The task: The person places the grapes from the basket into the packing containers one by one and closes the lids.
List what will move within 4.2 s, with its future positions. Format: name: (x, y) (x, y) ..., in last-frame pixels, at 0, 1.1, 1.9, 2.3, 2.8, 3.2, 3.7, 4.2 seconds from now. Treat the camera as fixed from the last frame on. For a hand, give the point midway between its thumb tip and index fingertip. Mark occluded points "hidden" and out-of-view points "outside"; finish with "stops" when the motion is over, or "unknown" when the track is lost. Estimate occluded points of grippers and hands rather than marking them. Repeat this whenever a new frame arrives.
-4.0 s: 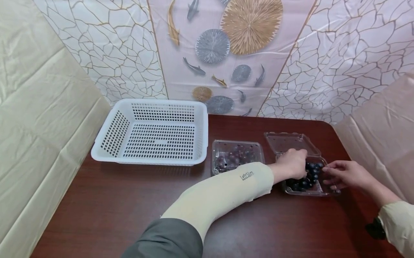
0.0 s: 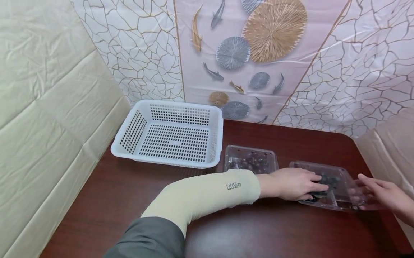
left hand: (322, 192) (315, 197) (314, 196) (311, 196) (302, 209) (305, 204) (306, 203) (303, 205)
right hand: (355, 180) (360, 204) (358, 209) (357, 208) (358, 209) (357, 209) (356, 208) (354, 204)

